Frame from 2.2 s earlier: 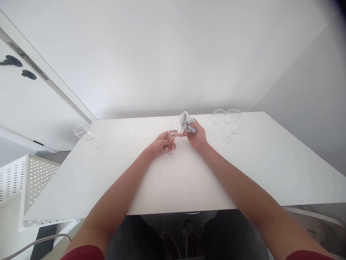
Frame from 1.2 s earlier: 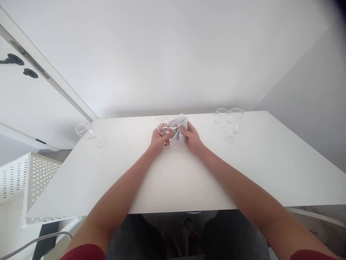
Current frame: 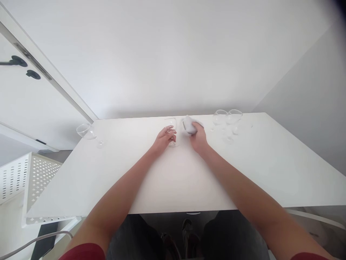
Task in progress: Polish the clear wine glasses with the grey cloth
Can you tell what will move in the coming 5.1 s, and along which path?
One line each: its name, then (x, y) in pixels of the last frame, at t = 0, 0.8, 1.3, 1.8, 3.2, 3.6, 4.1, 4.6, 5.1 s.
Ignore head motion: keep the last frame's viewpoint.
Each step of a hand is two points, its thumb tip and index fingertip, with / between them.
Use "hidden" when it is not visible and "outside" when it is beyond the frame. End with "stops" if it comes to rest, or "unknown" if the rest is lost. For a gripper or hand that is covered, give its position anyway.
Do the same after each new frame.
grey cloth: (189, 125) (182, 131) (187, 130) (181, 131) (177, 151) (172, 150) (192, 125) (185, 132) (186, 133)
clear wine glass: (171, 129) (178, 134) (182, 134) (181, 131) (172, 132) (171, 132) (163, 125) (173, 132) (177, 135)
left hand: (173, 131)/(173, 128) (181, 139)/(176, 148) (181, 143)/(178, 147) (183, 143)/(180, 146) (167, 132)/(176, 128) (168, 134)/(174, 128) (165, 129)/(162, 120) (179, 142)/(171, 127) (181, 145)/(175, 129)
right hand: (192, 122)/(191, 122) (179, 134)/(178, 130) (189, 123)/(187, 128) (175, 134)/(180, 125) (170, 145)/(173, 146) (168, 145)/(174, 147) (190, 123)/(191, 127) (181, 132)/(182, 130) (180, 133)/(182, 131)

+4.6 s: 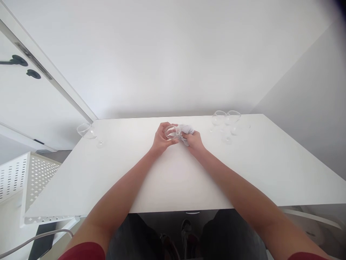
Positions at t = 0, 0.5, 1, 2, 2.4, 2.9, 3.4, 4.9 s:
grey cloth: (185, 132) (186, 133) (190, 130) (177, 153) (206, 151) (208, 149) (210, 149) (81, 141)
clear wine glass: (173, 132) (177, 135) (174, 131) (185, 131) (216, 130) (219, 129) (221, 129) (218, 126)
left hand: (179, 142)/(171, 127) (181, 145)/(175, 129) (177, 138)/(170, 124) (172, 130)/(171, 123) (168, 127)/(173, 131) (167, 127)/(173, 132) (167, 127)/(172, 133) (148, 122)/(151, 128)
right hand: (180, 132)/(182, 131) (180, 134)/(182, 131) (184, 129)/(187, 130) (182, 156)/(181, 149) (208, 155)/(206, 147) (211, 154)/(210, 144) (212, 153)/(212, 145) (90, 143)/(86, 138)

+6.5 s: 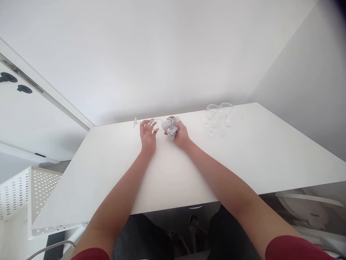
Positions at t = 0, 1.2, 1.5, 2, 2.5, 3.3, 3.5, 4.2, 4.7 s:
grey cloth: (170, 127) (169, 130) (168, 136) (160, 140) (164, 134) (164, 133) (163, 134) (167, 127) (163, 127)
clear wine glass: (152, 123) (145, 125) (147, 125) (146, 125) (153, 125) (153, 125) (153, 125) (153, 124) (150, 125)
left hand: (149, 124)/(149, 122) (138, 124)/(142, 124) (141, 124)/(144, 123) (141, 124)/(144, 124) (149, 123)/(150, 123) (149, 124)/(151, 123) (149, 124)/(151, 123) (153, 125)/(151, 123) (147, 123)/(149, 125)
right hand: (173, 121)/(171, 120) (174, 121)/(177, 123) (172, 121)/(174, 123) (163, 145)/(159, 139) (168, 123)/(168, 123) (167, 125)/(166, 122) (165, 128)/(168, 127) (168, 126)/(171, 122) (165, 130)/(163, 125)

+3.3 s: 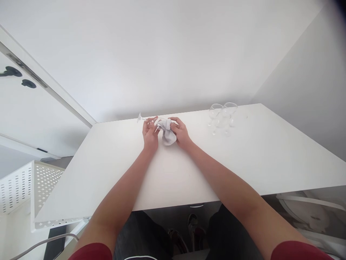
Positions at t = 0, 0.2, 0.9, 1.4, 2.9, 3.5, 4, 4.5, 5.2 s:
grey cloth: (167, 131) (165, 132) (170, 125) (166, 125) (162, 123) (165, 125) (164, 124) (167, 126) (169, 124)
right hand: (170, 123)/(169, 120) (168, 126)/(171, 125) (171, 124)/(174, 120) (168, 128)/(166, 123) (168, 128)/(166, 123) (166, 132)/(163, 125) (165, 130)/(163, 122) (166, 127)/(164, 124) (171, 122)/(170, 123)

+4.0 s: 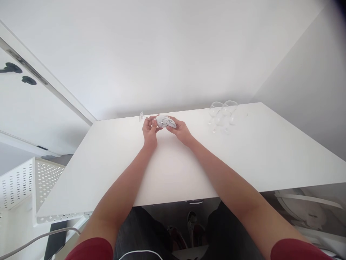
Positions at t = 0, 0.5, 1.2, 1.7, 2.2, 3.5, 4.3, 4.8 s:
grey cloth: (165, 121) (167, 123) (170, 121) (177, 118) (172, 138) (166, 122) (181, 116) (171, 118)
clear wine glass: (157, 120) (160, 122) (160, 121) (155, 120) (156, 122) (145, 119) (163, 122) (169, 122)
left hand: (156, 120)/(157, 119) (159, 121)/(159, 121) (159, 120)/(158, 119) (155, 119)/(154, 120) (164, 123)/(160, 121) (159, 122)/(153, 127) (167, 124)/(169, 130) (169, 125)/(172, 133)
right hand: (166, 127)/(164, 120) (167, 125)/(165, 121) (172, 119)/(171, 121) (184, 114)/(181, 116) (170, 120)/(173, 124) (176, 115)/(175, 121) (183, 114)/(182, 112) (175, 116)/(171, 117)

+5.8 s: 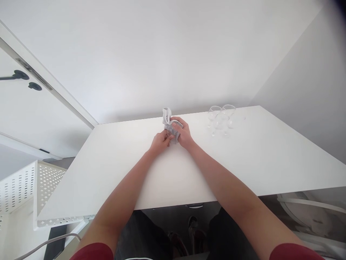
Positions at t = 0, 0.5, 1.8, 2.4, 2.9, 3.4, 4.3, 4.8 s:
grey cloth: (171, 124) (161, 122) (168, 139) (162, 135) (164, 139) (166, 138) (163, 134) (169, 129)
clear wine glass: (171, 128) (162, 123) (160, 126) (157, 124) stops
left hand: (175, 135)/(170, 138) (166, 127)/(166, 130) (160, 126)/(165, 125) (155, 124)/(161, 123) (151, 123)/(159, 123) (151, 123)/(160, 123) (155, 123)/(160, 121) (164, 128)/(154, 119)
right hand: (173, 123)/(170, 120) (167, 127)/(162, 123) (163, 134)/(162, 135) (159, 135)/(167, 133) (161, 137)/(163, 134) (163, 130)/(164, 132) (162, 129)/(170, 131) (169, 122)/(169, 125)

